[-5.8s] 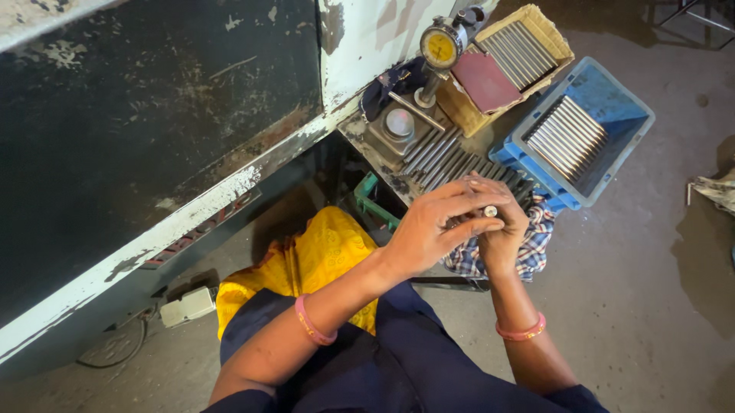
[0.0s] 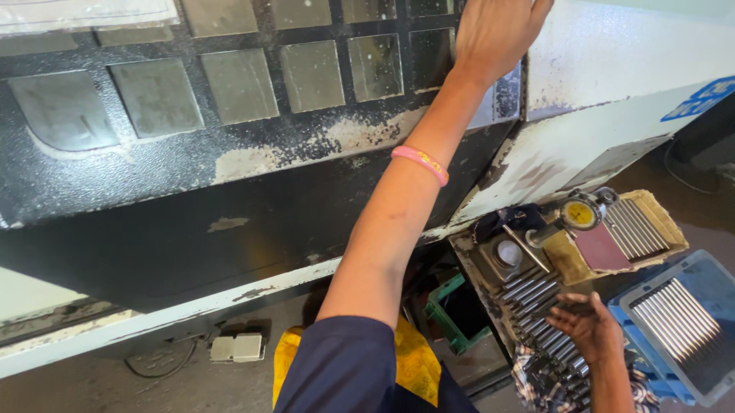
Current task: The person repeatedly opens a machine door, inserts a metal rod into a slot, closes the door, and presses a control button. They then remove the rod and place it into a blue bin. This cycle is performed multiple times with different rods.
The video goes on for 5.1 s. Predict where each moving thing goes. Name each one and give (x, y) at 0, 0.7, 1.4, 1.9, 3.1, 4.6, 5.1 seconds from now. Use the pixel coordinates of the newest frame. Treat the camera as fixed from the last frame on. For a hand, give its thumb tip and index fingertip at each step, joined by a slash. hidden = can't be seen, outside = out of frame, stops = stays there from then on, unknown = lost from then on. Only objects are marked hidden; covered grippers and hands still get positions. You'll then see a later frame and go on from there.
black sliding machine door with grid window: (258, 155) (258, 155) (258, 155) (258, 155) (258, 155) (258, 155) (268, 132)
right hand: (596, 293)/(570, 296) (610, 298)/(569, 298) (601, 293)/(562, 297) (603, 292)/(568, 304) (606, 299)/(564, 305) (600, 287)/(557, 297) (587, 280)/(558, 300)

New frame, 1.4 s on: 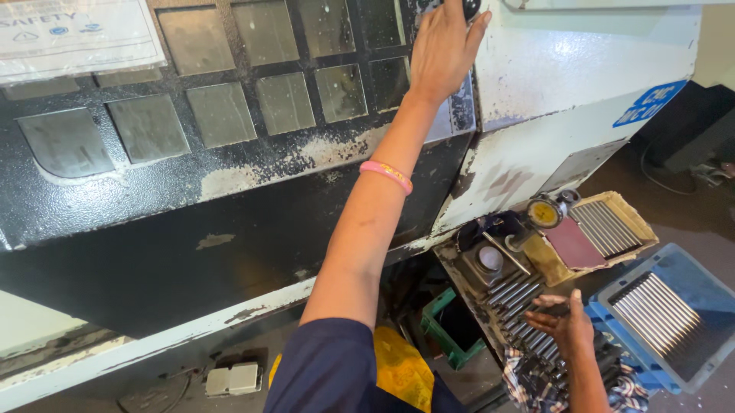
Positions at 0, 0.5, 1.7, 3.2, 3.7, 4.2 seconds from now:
black sliding machine door with grid window: (235, 161) (235, 161) (235, 161) (235, 161) (249, 155) (255, 152)
left hand: (487, 17)/outside (484, 18)/(460, 4) (487, 23)/(476, 21) unknown
right hand: (580, 291)/(545, 299) (582, 290)/(551, 305) (585, 296)/(547, 306) (578, 285)/(540, 300) (565, 280)/(540, 302) (573, 284)/(547, 300)

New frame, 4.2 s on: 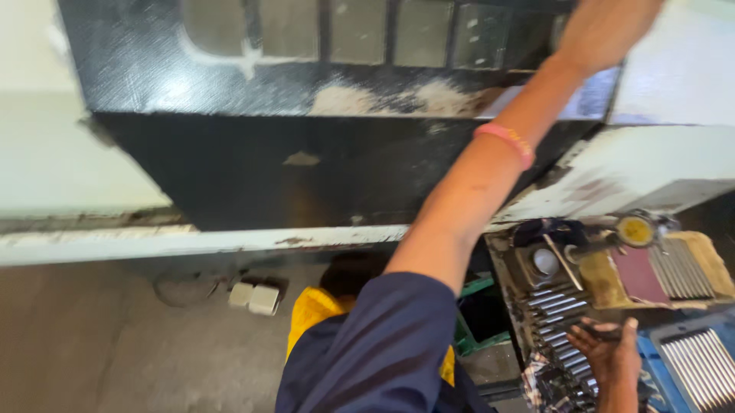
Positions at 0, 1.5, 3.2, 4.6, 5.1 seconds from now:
black sliding machine door with grid window: (345, 86) (239, 101) hidden outside outside
steel rod: (599, 333) (613, 336) (498, 215) outside outside
left hand: (654, 1)/(644, 1) outside unknown
right hand: (637, 317)/(600, 323) (622, 313)/(605, 326) (501, 204)/(479, 201) outside outside

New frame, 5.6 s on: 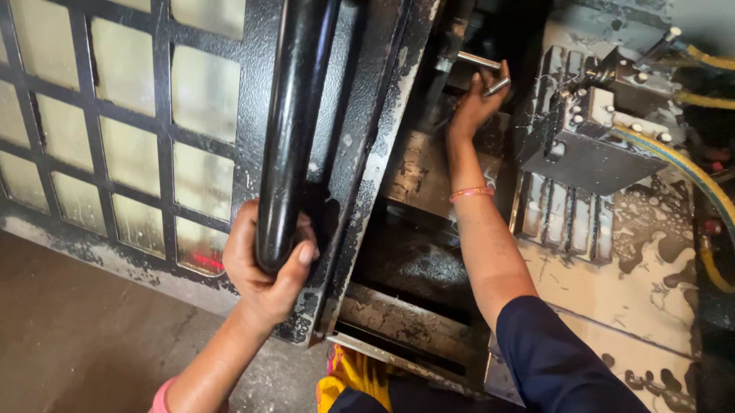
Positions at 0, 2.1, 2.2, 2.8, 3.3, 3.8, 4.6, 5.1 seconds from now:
black sliding machine door with grid window: (184, 149) (308, 195) (306, 196) (230, 176) (208, 172) (233, 183) (258, 102) (273, 142)
steel rod: (482, 95) hidden (447, 124) (465, 104) (461, 101) (455, 84) (494, 83) (494, 83)
steel rod: (478, 60) hidden hidden (489, 53) (479, 60) (456, 72) (501, 170) outside
left hand: (308, 241)/(289, 219) (299, 253)/(299, 229) (304, 258)/(291, 223) (301, 258)/(285, 223) (316, 253)/(295, 227) (338, 287)/(315, 265) (317, 275)/(302, 248) (381, 299)/(361, 269)

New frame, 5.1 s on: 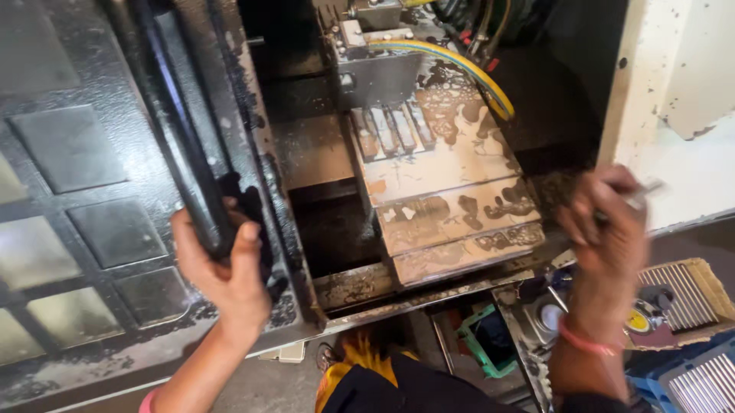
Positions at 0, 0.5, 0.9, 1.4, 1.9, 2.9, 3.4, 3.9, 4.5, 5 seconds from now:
black sliding machine door with grid window: (121, 218) (254, 188) (294, 160) (319, 158) (274, 213) stops
steel rod: (626, 201) outside outside outside (628, 326) (556, 401) (513, 389) (503, 397) (493, 395) (490, 394)
left hand: (248, 223)/(221, 215) (415, 209)/(384, 178) (513, 212)/(487, 153) (557, 170)/(556, 98) (588, 335)/(613, 304) outside outside outside outside/(503, 409) outside/(501, 406)
right hand: (597, 182)/(594, 196) outside outside outside (596, 309)/(629, 274) (537, 342)/(543, 339) (484, 325)/(490, 324) (475, 326)/(486, 330) (458, 346)/(465, 341) (459, 342)/(461, 338)

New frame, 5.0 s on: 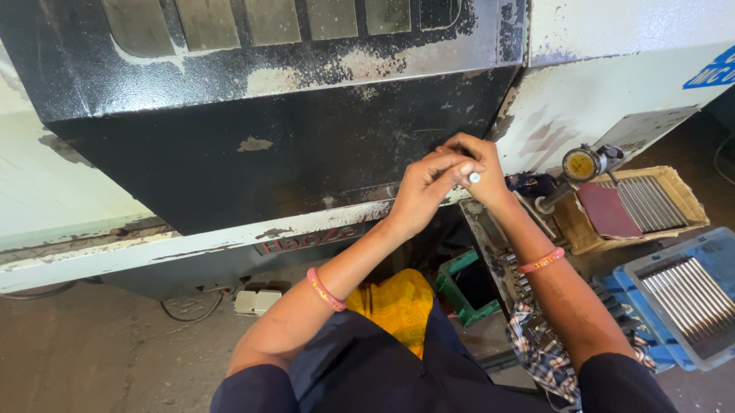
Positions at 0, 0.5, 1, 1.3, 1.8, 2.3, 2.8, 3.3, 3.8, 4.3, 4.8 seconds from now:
steel rod: (470, 179) (461, 166) (477, 171) (466, 179) (461, 181) (458, 206) (490, 238) (569, 267) (642, 310) (650, 310) (691, 296)
red sandpaper sheet: (608, 211) (608, 211) (608, 211) (608, 211) (608, 211) (608, 211) (608, 211) (608, 211) (603, 195) (628, 227) (625, 279)
left hand: (464, 167)/(479, 164) (414, 129)/(453, 110) (476, 167)/(503, 146) (476, 186)/(494, 159) (467, 193)/(486, 168) (466, 216)/(488, 200) (500, 238)/(514, 233) (563, 236)/(575, 251) (610, 234)/(625, 212) (619, 237)/(629, 232) (592, 257)/(595, 231)
right hand: (445, 155)/(447, 154) (470, 164)/(468, 156) (449, 135)/(458, 147) (442, 129)/(451, 138) (430, 139)/(440, 148) (438, 161)/(455, 170) (478, 237)/(484, 226) (582, 289)/(571, 277) (638, 308)/(641, 302) (654, 308)/(649, 302) (646, 290)/(649, 275)

